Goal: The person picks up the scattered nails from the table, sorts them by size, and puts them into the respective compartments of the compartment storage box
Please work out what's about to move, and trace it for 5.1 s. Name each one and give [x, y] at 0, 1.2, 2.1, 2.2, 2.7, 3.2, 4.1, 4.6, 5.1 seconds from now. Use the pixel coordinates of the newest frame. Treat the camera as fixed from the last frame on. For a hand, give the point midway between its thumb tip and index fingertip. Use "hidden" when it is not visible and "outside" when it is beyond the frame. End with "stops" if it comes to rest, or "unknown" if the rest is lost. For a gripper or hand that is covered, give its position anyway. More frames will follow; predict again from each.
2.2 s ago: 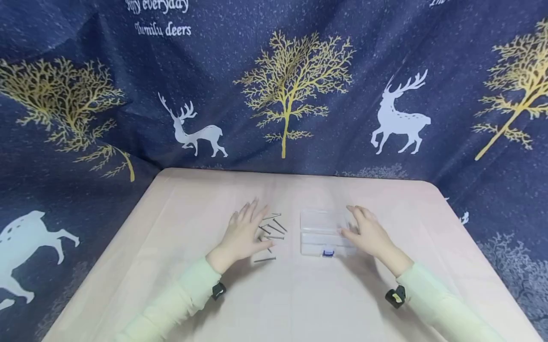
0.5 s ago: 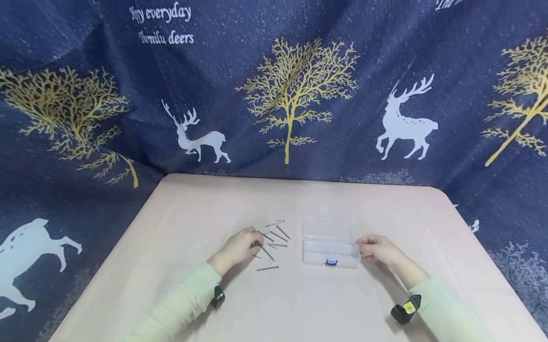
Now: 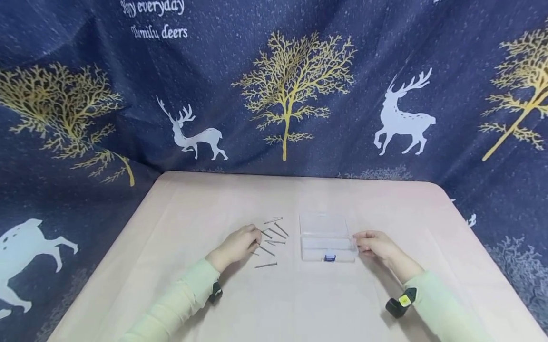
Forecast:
long steel nail: [266, 250] [265, 247] [293, 236] [296, 234] [305, 230] [314, 228] [317, 234] [319, 240] [319, 240]
left hand: [257, 246] [257, 245] [282, 238] [285, 237] [296, 233] [306, 230] [312, 229] [295, 221] [277, 214]

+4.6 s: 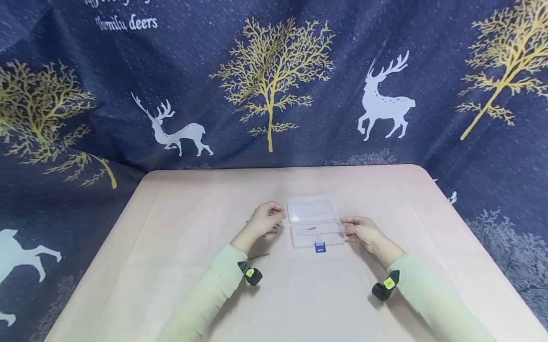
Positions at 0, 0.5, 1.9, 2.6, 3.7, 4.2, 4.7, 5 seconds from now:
long steel nail: [262, 213] [262, 213] [262, 211] [262, 206] [281, 203] [290, 213] [297, 219] [302, 218]
left hand: [283, 213] [265, 206] [256, 216] [254, 211] [272, 204] [281, 214] [288, 219] [294, 218]

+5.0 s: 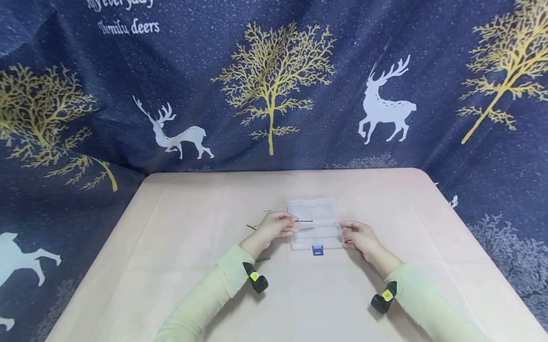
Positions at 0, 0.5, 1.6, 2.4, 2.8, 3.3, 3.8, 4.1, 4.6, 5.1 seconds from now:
long steel nail: [258, 231] [258, 231] [258, 231] [258, 231] [258, 229] [258, 233] hidden hidden hidden [267, 218]
left hand: [295, 221] [302, 222] [272, 209] [258, 229] [255, 232] [257, 231] [256, 231] [257, 230] [256, 224] [264, 226]

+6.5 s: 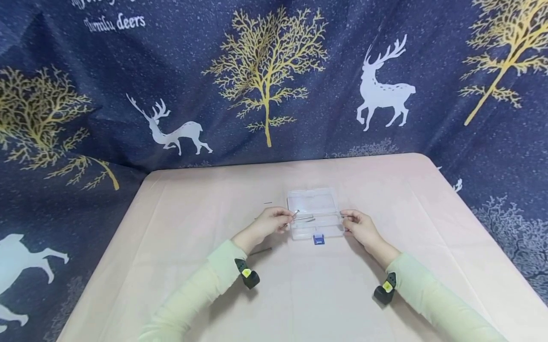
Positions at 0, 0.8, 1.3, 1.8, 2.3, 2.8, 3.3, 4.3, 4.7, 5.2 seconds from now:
left hand: [292, 219] [303, 217] [302, 216] [300, 213] [289, 209] [277, 222] [274, 237] [273, 248] stops

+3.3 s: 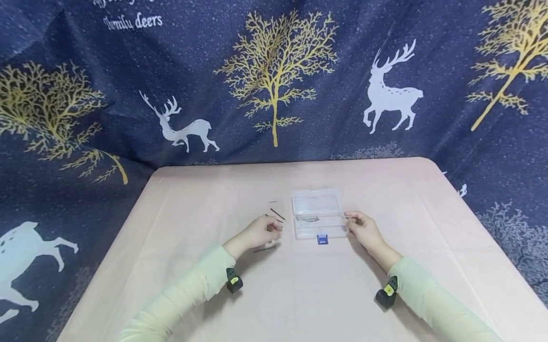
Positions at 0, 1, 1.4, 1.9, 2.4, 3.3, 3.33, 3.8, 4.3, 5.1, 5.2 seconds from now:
long steel nail: [265, 249] hidden hidden hidden hidden [278, 263] [278, 262] [279, 259] [286, 249] [290, 223] [291, 221]
left hand: [279, 235] [278, 246] [278, 246] [276, 248] [278, 249] [281, 252] [281, 252] [279, 249] [282, 239] [281, 220] [281, 218]

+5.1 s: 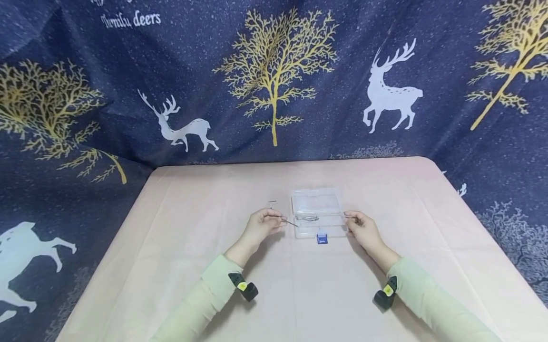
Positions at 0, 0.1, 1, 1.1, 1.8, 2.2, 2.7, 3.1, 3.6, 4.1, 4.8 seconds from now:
long steel nail: [289, 222] [290, 220] [300, 211] [301, 212] [307, 219] stops
left hand: [280, 220] [281, 218] [289, 209] [291, 210] [295, 211] [292, 211] [272, 203] [262, 206] [267, 212] [267, 215] [268, 217]

